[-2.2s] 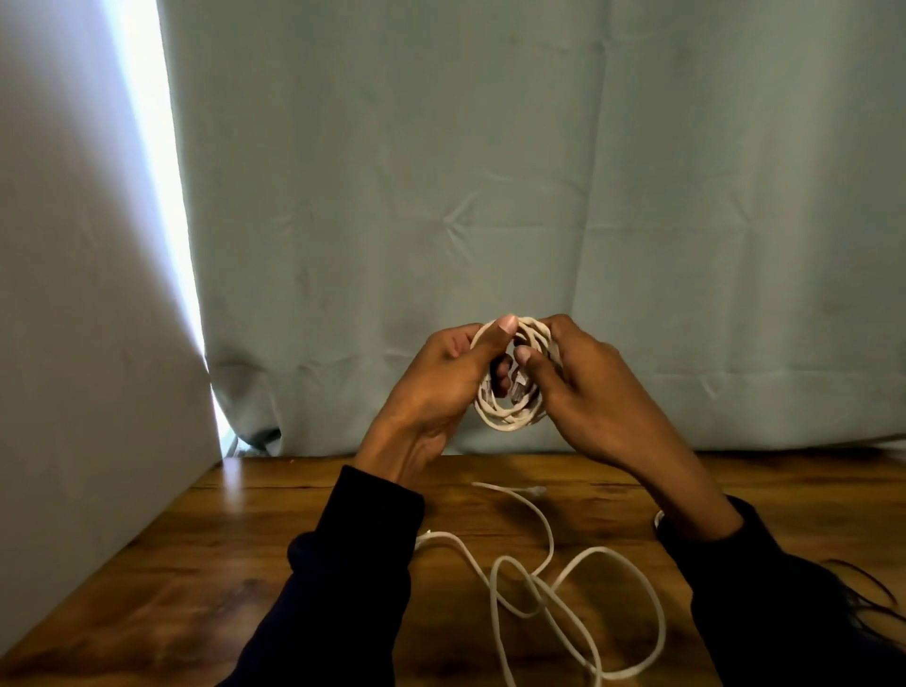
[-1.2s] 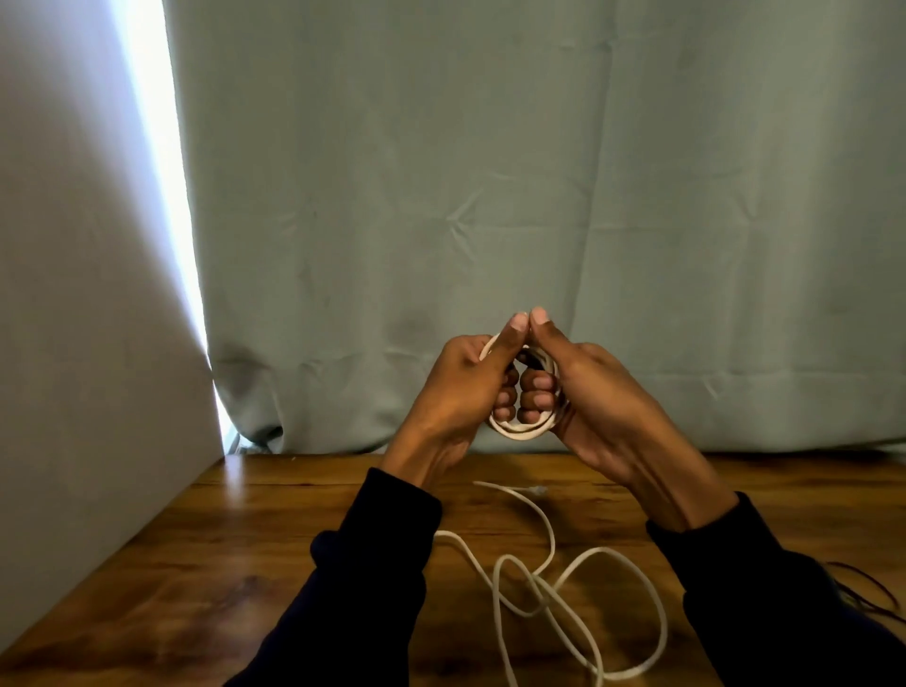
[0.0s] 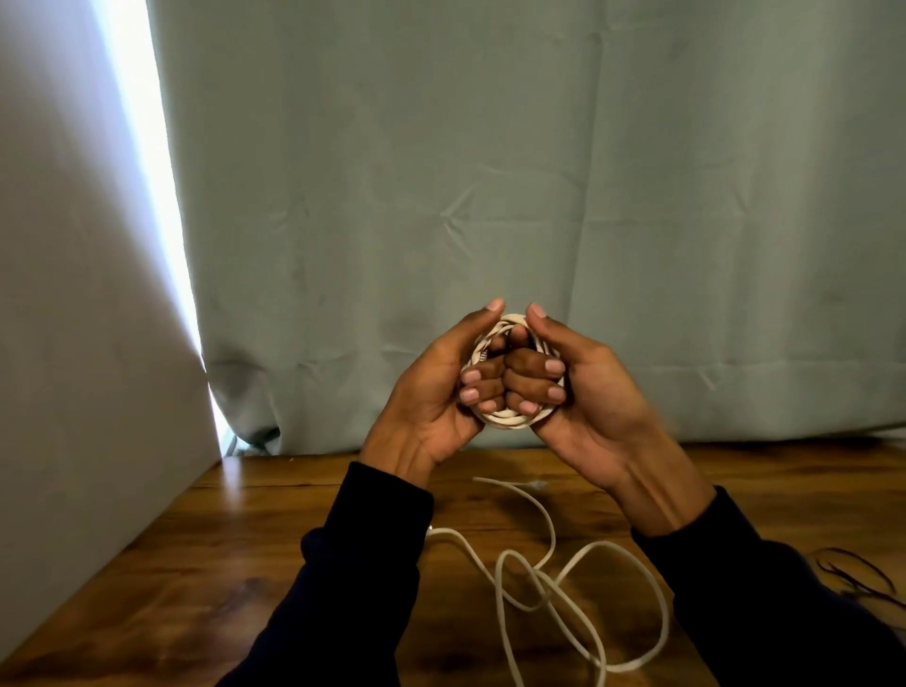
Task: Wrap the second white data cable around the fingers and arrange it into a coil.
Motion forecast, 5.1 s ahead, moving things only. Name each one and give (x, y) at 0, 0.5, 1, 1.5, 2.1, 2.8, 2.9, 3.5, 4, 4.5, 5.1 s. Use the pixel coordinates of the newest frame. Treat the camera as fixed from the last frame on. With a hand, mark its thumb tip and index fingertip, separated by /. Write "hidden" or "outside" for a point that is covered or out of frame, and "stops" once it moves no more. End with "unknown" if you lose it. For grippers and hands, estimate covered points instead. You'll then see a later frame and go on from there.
left hand: (502, 309)/(508, 350) (492, 306)/(498, 345) (503, 299)/(499, 351) (525, 335)/(547, 349) (506, 340)/(516, 354) (506, 340)/(525, 353) (509, 342)/(525, 345) (499, 326)/(530, 346) (501, 323)/(520, 364) (514, 327)/(530, 352) (507, 320)/(526, 351)
right hand: (530, 304)/(511, 336) (510, 316)/(480, 337) (526, 316)/(501, 342) (551, 306)/(535, 336) (544, 311)/(525, 338) (540, 308)/(520, 335) (538, 308)/(518, 337) (527, 318)/(511, 345) (512, 326)/(497, 359) (536, 309)/(515, 350) (517, 315)/(512, 354)

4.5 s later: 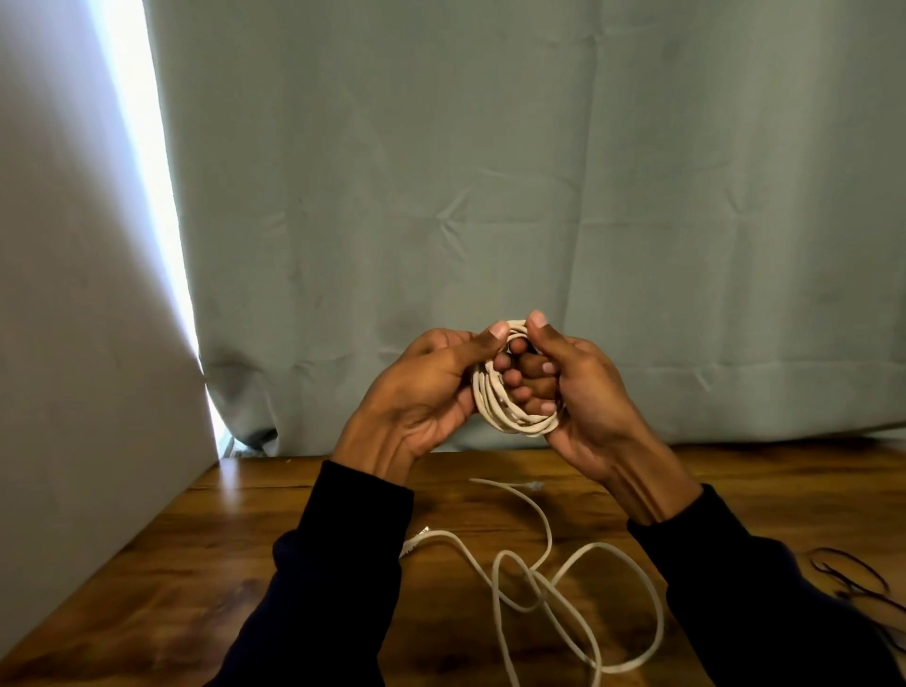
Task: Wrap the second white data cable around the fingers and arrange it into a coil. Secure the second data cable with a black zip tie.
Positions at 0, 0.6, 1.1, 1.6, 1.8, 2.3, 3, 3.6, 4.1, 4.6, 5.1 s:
coiled white data cable: (515, 380) (504, 381) (523, 358) (514, 364) (517, 366) (517, 363) (638, 402) (778, 491) (768, 494) (726, 471) (629, 431)
black zip tie: (849, 569) (849, 569) (849, 569) (849, 569) (849, 569) (849, 569) (849, 569) (849, 569) (814, 573) (792, 493) (690, 416)
left hand: (509, 329)/(525, 354) (503, 323)/(521, 353) (496, 304)/(524, 325) (497, 314)/(510, 343) (495, 314)/(507, 347) (496, 319)/(510, 346) (612, 360)/(637, 374) (756, 436)/(781, 460) (748, 442)/(776, 462) (708, 422)/(733, 444) (612, 389)/(630, 409)
right hand: (531, 312)/(510, 352) (512, 317)/(507, 356) (541, 300)/(515, 321) (530, 317)/(512, 342) (532, 323)/(515, 352) (538, 320)/(512, 331) (700, 346)/(670, 338) (862, 558)/(848, 549) (807, 565)/(822, 569) (793, 480)/(796, 494) (704, 382)/(694, 370)

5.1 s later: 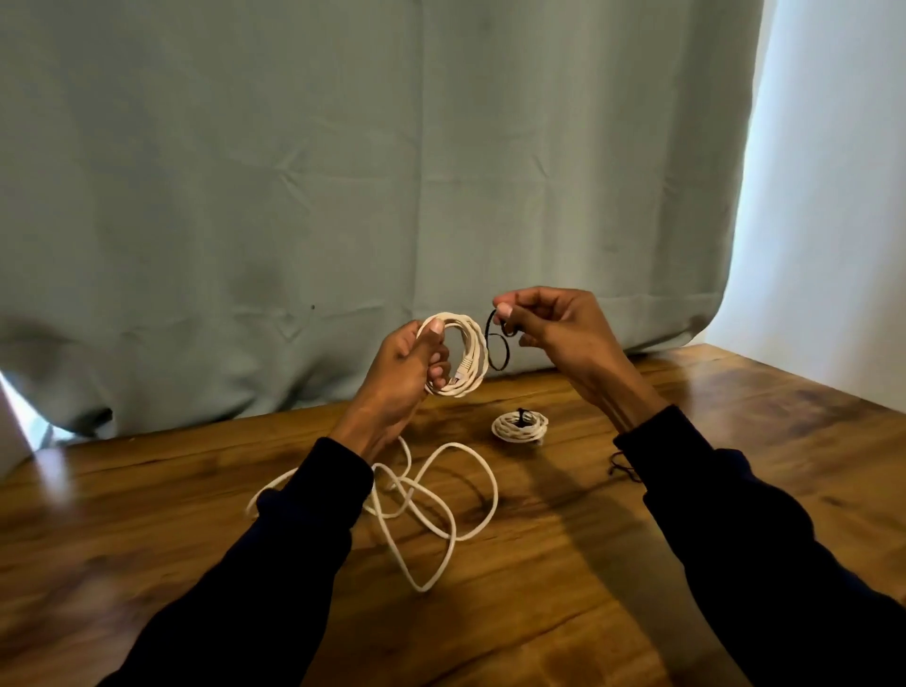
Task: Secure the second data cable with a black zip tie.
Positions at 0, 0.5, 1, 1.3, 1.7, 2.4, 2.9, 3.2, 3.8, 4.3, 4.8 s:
coiled white data cable: (453, 354) (364, 314) (315, 294) (323, 296) (334, 297) (345, 318) (342, 326) (340, 333) (323, 340) stops
black zip tie: (497, 337) (383, 302) (324, 315) (354, 314) (371, 332) (374, 308) (371, 308) (373, 317) (358, 331) (343, 298) (353, 296)
left hand: (439, 322)/(452, 336) (342, 280)/(366, 288) (291, 258)/(317, 271) (304, 257)/(327, 273) (320, 259)/(339, 273) (329, 276)/(349, 280) (321, 281)/(339, 277) (330, 281)/(343, 275) (313, 286)/(327, 284) (312, 286)/(323, 278) (314, 273)/(326, 279)
right hand: (501, 309)/(496, 301) (385, 280)/(384, 259) (334, 274)/(331, 270) (346, 292)/(337, 278) (359, 286)/(352, 280) (349, 300)/(360, 288) (339, 310)/(353, 294) (344, 306)/(343, 291) (327, 309)/(324, 309) (319, 295)/(302, 289) (330, 244)/(340, 227)

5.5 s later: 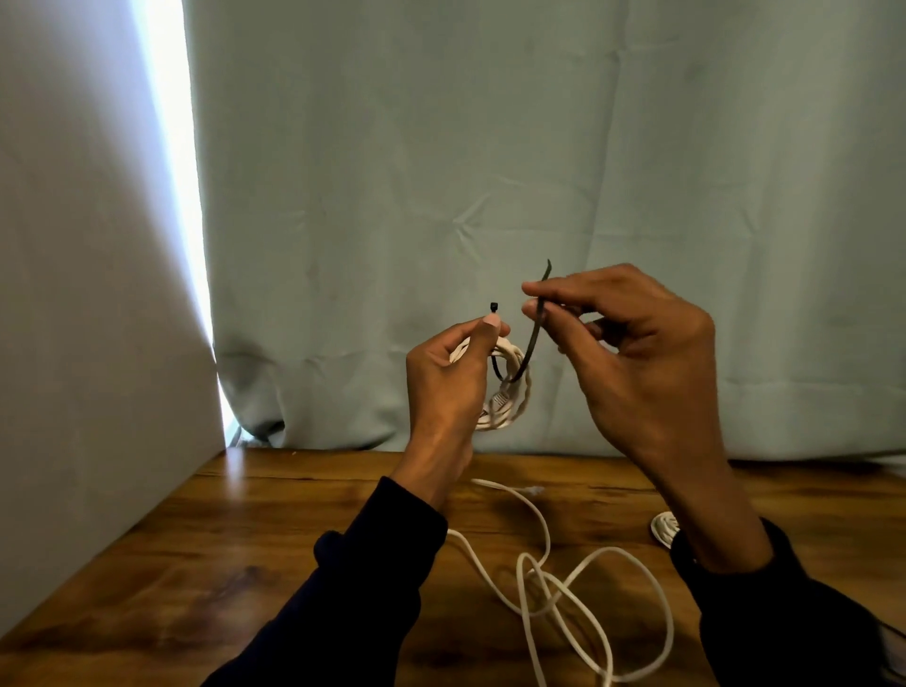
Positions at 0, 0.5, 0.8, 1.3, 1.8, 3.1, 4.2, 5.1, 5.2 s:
coiled white data cable: (495, 384) (497, 376) (501, 370) (500, 370) (499, 371) (506, 367) (530, 406) (546, 407) (543, 403)
black zip tie: (520, 371) (515, 398) (522, 397) (522, 398) (521, 398) (544, 360) (588, 319) (609, 302) (603, 291)
left hand: (492, 309)/(507, 319) (495, 304)/(509, 294) (498, 300)/(508, 290) (498, 302)/(511, 290) (496, 304)/(510, 293) (525, 315)/(531, 306) (547, 351)/(562, 351) (561, 345)/(573, 360) (557, 344)/(568, 358)
right hand: (540, 307)/(535, 275) (529, 334)/(520, 304) (536, 335)/(528, 308) (534, 341)/(526, 310) (532, 343)/(522, 313) (556, 318)/(556, 285) (602, 290)/(586, 310) (597, 289)/(589, 311) (569, 306)/(559, 329)

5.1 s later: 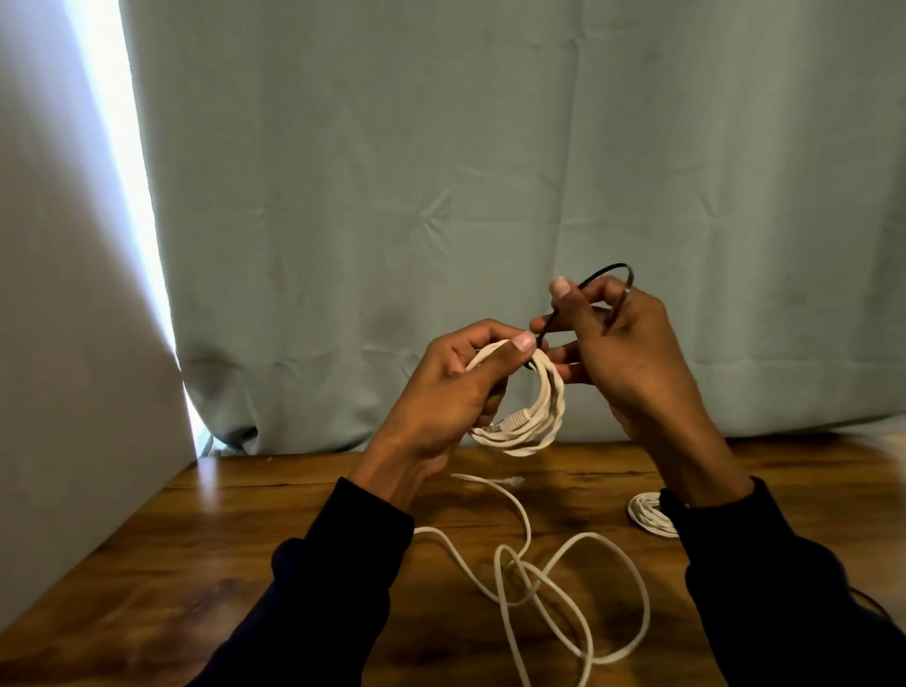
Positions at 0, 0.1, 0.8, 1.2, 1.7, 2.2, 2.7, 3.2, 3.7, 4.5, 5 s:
coiled white data cable: (515, 398) (512, 395) (509, 386) (513, 396) (527, 391) (516, 381) (496, 375) (473, 359) (467, 369) (470, 360) (501, 382)
black zip tie: (573, 290) (566, 279) (542, 335) (539, 354) (551, 346) (539, 345) (508, 361) (480, 351) (467, 357) (475, 368) (498, 379)
left hand: (527, 336)/(540, 349) (523, 334)/(536, 348) (521, 322)/(532, 320) (515, 329)/(531, 336) (522, 339)/(536, 339) (510, 330)/(518, 328) (489, 326)/(485, 330) (465, 313)/(477, 315) (463, 326)/(468, 334) (476, 321)/(482, 312) (512, 335)/(517, 324)
right hand: (560, 278)/(554, 301) (534, 296)/(526, 320) (515, 310)/(530, 319) (522, 326)/(525, 335) (535, 317)/(542, 328) (529, 303)/(533, 318) (516, 315)/(509, 308) (491, 344)/(490, 328) (488, 361)/(485, 343) (477, 363)/(504, 318) (501, 339)/(503, 323)

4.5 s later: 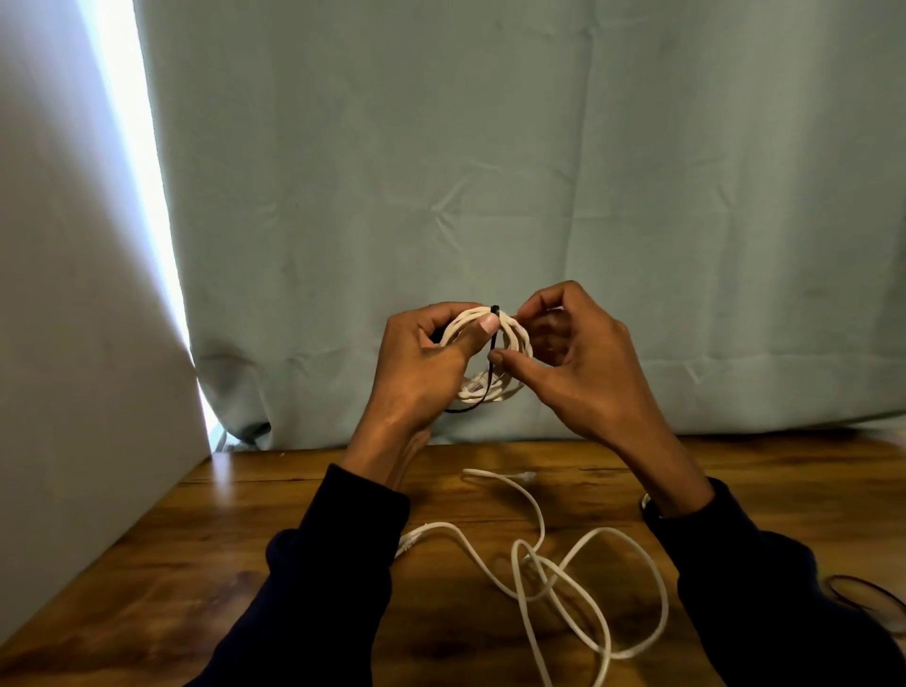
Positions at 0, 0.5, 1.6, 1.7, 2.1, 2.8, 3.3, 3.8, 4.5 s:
coiled white data cable: (486, 354) (517, 377) (513, 365) (513, 368) (509, 368) (507, 383) (503, 369) (517, 374) (508, 360)
black zip tie: (491, 363) (514, 374) (532, 318) (533, 318) (528, 317) (538, 325) (521, 314) (535, 288) (557, 306)
left hand: (492, 315)/(498, 306) (529, 329)/(534, 317) (523, 328)/(528, 313) (524, 331)/(527, 313) (517, 332)/(513, 310) (518, 343)/(523, 323) (511, 335)/(520, 315) (522, 333)/(524, 316) (519, 319)/(516, 308)
right hand: (493, 357)/(520, 312) (517, 333)/(518, 317) (531, 302)/(575, 266) (535, 304)/(573, 271) (537, 305)/(567, 286) (557, 283)/(593, 272) (529, 309)/(521, 347) (542, 300)/(540, 290) (534, 300)/(537, 291)

